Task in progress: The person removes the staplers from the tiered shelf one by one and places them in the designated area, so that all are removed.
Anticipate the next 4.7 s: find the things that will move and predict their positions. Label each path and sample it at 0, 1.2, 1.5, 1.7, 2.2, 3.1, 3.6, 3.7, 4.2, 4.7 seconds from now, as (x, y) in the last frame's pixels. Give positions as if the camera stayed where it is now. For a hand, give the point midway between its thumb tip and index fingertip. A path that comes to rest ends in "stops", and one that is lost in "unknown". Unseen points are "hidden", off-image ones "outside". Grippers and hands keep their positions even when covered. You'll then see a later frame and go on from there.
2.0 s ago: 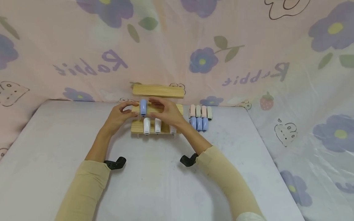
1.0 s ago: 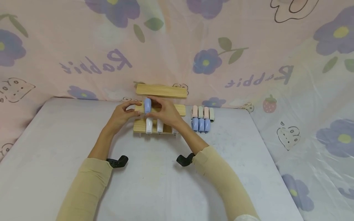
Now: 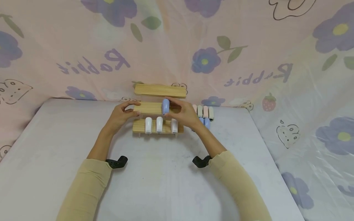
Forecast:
blue mini stapler: (165, 107) (187, 110) (192, 110) (195, 112) (205, 114) (214, 120) (213, 124) stops
right hand: (166, 106) (188, 109) (194, 109) (197, 111) (206, 114) (217, 120) (216, 123) stops

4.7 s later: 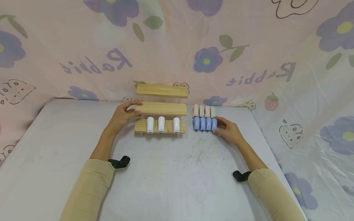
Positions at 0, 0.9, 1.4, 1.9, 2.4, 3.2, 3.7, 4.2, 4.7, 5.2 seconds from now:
white mini stapler: (176, 125) (176, 125) (176, 125) (176, 125) (176, 125) (176, 125) (176, 125) (178, 126) (187, 128) (196, 131)
right hand: (216, 125) (218, 122) (212, 123) (203, 126) (194, 126) (182, 125) (178, 126) (180, 126) (188, 129) (198, 132)

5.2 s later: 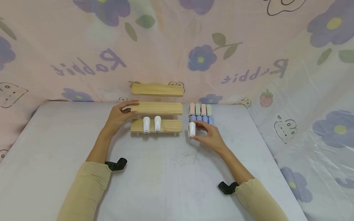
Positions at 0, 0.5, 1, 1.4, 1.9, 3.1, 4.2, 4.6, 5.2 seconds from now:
white mini stapler: (192, 130) (197, 133) stops
right hand: (195, 130) (200, 133) (200, 135) (199, 134) (202, 131) (180, 121) (162, 123) (159, 124) (158, 124)

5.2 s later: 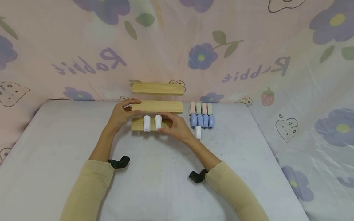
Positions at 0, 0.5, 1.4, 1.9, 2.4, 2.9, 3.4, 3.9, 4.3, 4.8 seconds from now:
white mini stapler: (158, 122) (162, 123) (179, 123) (187, 124) (195, 125) (202, 128) (206, 130) (204, 132) stops
right hand: (158, 123) (162, 123) (179, 123) (188, 123) (197, 125) (204, 129) (208, 130) (206, 133) stops

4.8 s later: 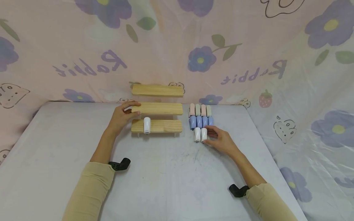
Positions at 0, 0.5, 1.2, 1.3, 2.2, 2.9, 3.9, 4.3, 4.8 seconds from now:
right hand: (206, 135) (209, 129) (196, 123) (194, 123) (175, 123) (161, 125) (147, 125) stops

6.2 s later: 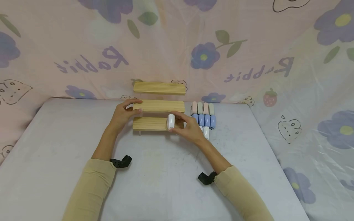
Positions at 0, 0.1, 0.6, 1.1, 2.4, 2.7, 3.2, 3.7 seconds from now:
white mini stapler: (171, 122) (172, 122) (179, 122) (190, 122) (212, 128) (213, 130) (213, 132) (212, 134)
right hand: (171, 122) (172, 122) (180, 122) (191, 122) (213, 128) (216, 130) (214, 132) (212, 134)

